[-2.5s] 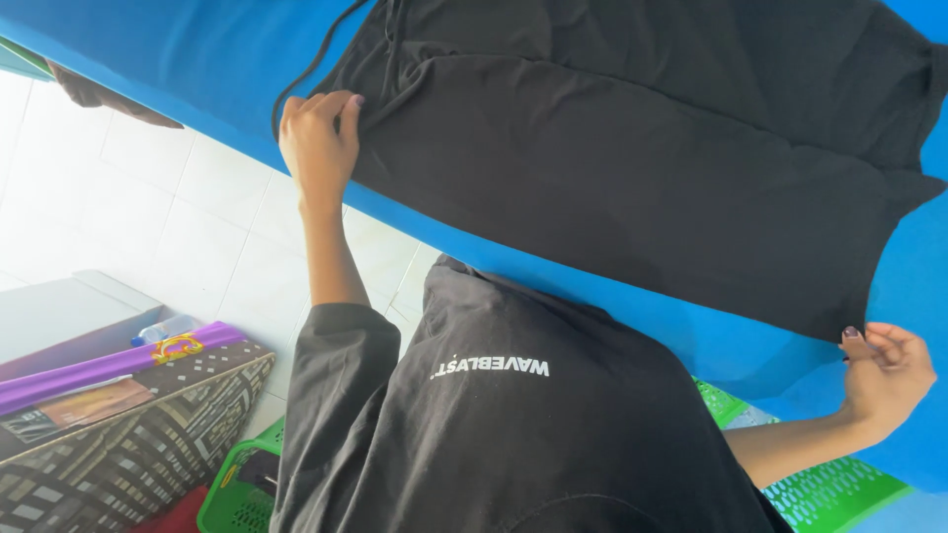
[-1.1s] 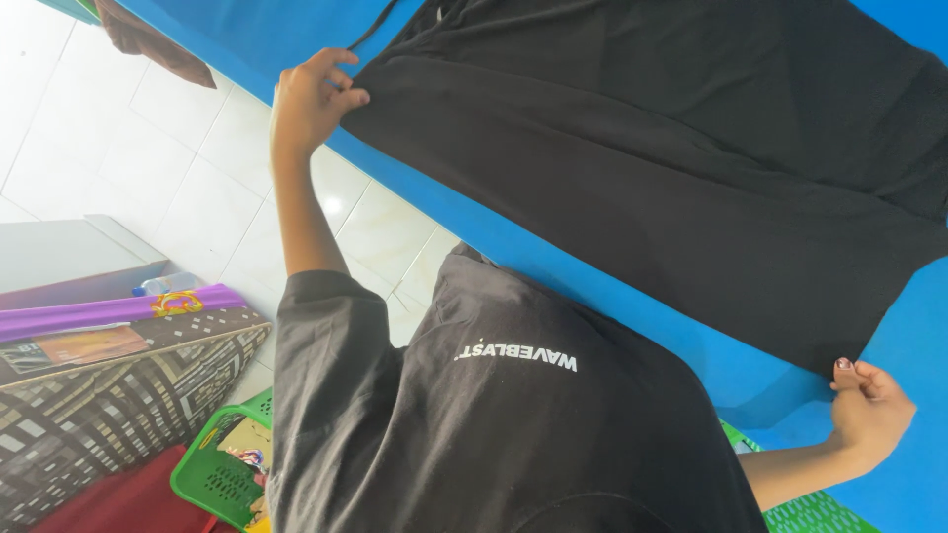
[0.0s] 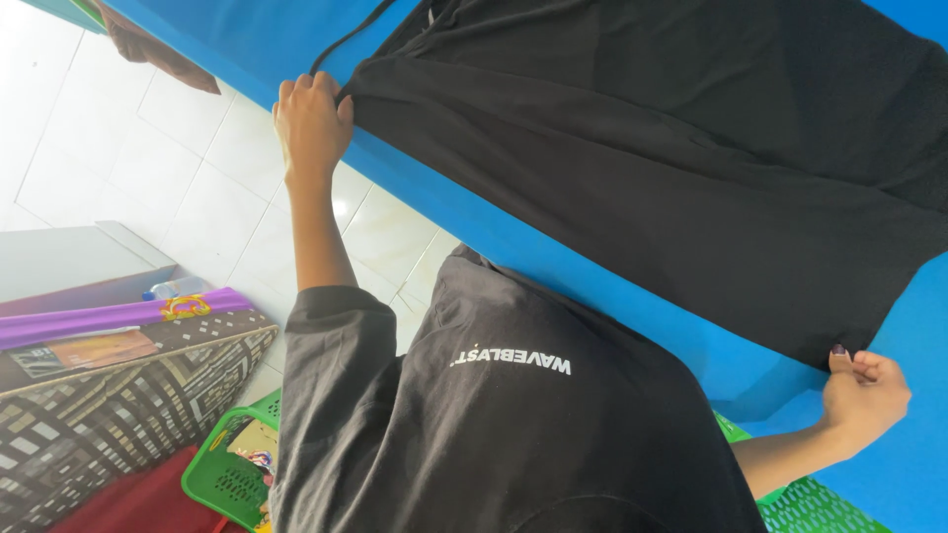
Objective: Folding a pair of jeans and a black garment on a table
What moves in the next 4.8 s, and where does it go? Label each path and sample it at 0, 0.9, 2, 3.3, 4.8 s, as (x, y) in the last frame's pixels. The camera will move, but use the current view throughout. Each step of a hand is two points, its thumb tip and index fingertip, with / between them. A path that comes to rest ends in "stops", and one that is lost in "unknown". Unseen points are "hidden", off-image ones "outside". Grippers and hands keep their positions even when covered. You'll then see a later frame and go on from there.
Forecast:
black garment with thin straps: (652, 133) (671, 131) (694, 110) (694, 126) hidden
left hand: (345, 98)/(332, 98) (336, 103)/(337, 120) (351, 111)/(358, 104) (257, 59)/(271, 102) unknown
right hand: (841, 345)/(854, 355) (869, 352)/(878, 362) (871, 358)/(877, 371) outside unknown

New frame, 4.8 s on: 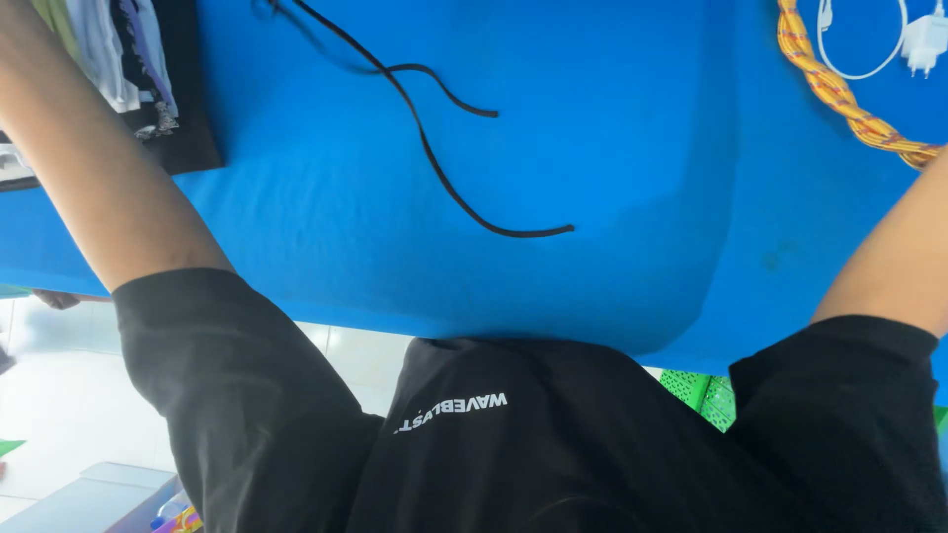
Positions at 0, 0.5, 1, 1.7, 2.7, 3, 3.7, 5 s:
black garment with thin straps: hidden (550, 31) (563, 94) (557, 163) (526, 149) (531, 160) (534, 151) (509, 139)

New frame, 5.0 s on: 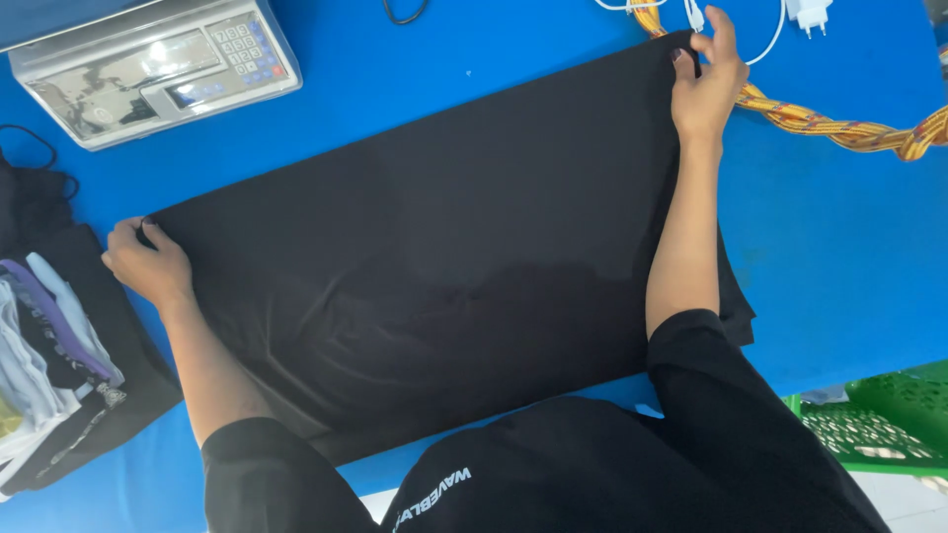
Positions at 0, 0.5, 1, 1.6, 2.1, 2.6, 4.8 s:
black garment with thin straps: (437, 252) (439, 261) (469, 236) (477, 234) (465, 233) (480, 232) (439, 251)
left hand: (142, 222)/(148, 221) (199, 244)/(164, 232) (575, 342)/(593, 306) (605, 340)/(605, 319) (600, 341)/(599, 324) (592, 328)/(595, 327) (694, 334)/(724, 324)
right hand: (682, 47)/(708, 8) (677, 87)/(682, 68) (747, 307)/(741, 300) (738, 311)/(743, 314) (728, 296)/(738, 297) (766, 317)/(779, 314) (637, 100)/(637, 69)

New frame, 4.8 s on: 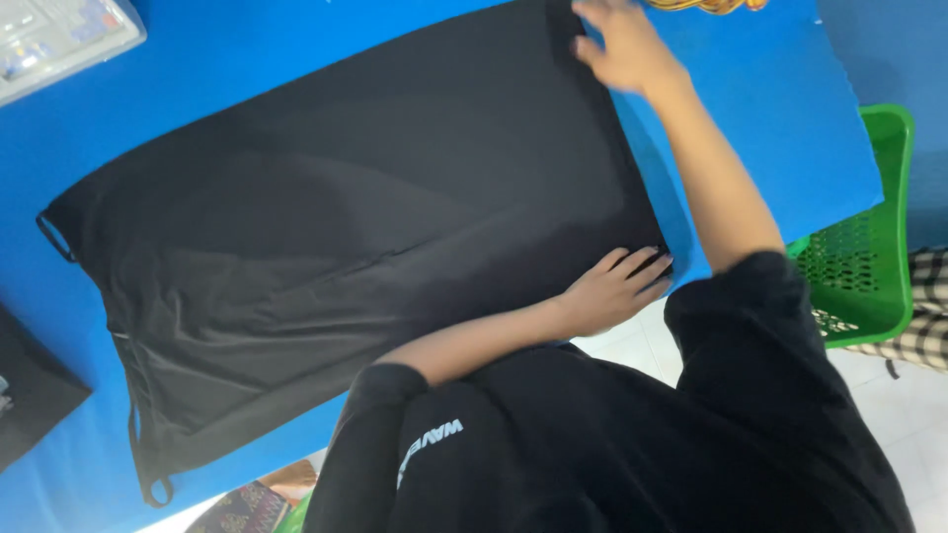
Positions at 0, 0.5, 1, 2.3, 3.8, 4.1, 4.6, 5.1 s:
black garment with thin straps: (370, 230) (409, 191) (374, 209) (354, 216) (294, 249) (293, 241) (287, 241) (297, 243)
left hand: (640, 294)/(668, 282) (635, 322)/(641, 321) (212, 314)/(201, 305) (107, 412)/(115, 412) (136, 397)/(59, 440) (150, 391)/(118, 410) (57, 460)/(74, 445) outside
right hand: (575, 42)/(572, 4) (692, 270)/(704, 262) (413, 303)/(400, 299) (86, 170)/(72, 184) (68, 373)/(58, 385) outside outside (69, 414)/(58, 412)

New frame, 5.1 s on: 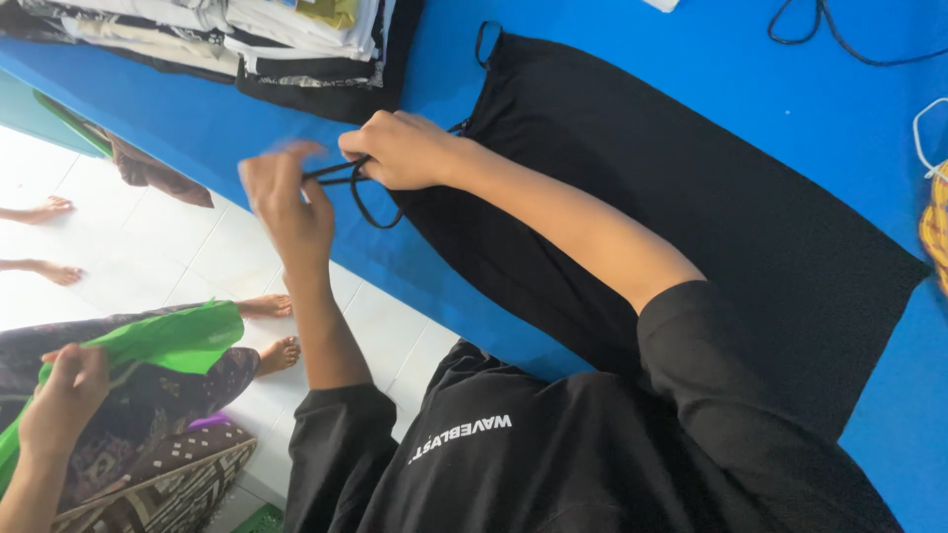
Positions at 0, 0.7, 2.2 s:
left hand: (299, 172)/(324, 155) (143, 143)/(13, 169) (529, 146)/(511, 132)
right hand: (360, 171)/(356, 162) (402, 116)/(376, 106) (379, 129)/(339, 131)

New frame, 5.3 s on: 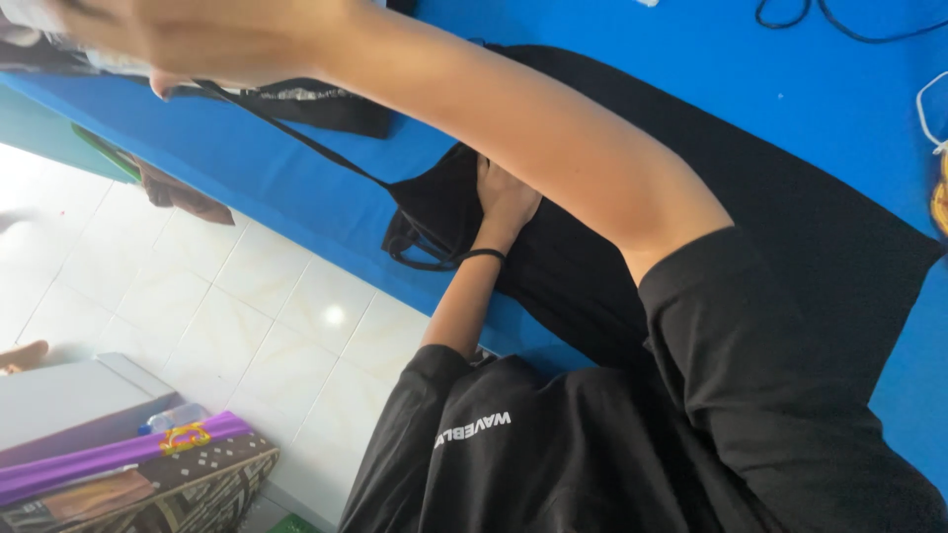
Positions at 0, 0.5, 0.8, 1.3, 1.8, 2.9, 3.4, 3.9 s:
black garment with thin straps: (674, 237) (652, 235) (659, 242) (661, 255) (660, 258) (697, 276) (693, 281) (705, 290)
left hand: (535, 162)/(521, 131) (543, 159)/(520, 120) (533, 161)/(514, 125) (535, 169)/(520, 136) (526, 167)/(520, 140) (467, 167)/(470, 164) (523, 82)/(520, 75) (534, 133)/(558, 116)

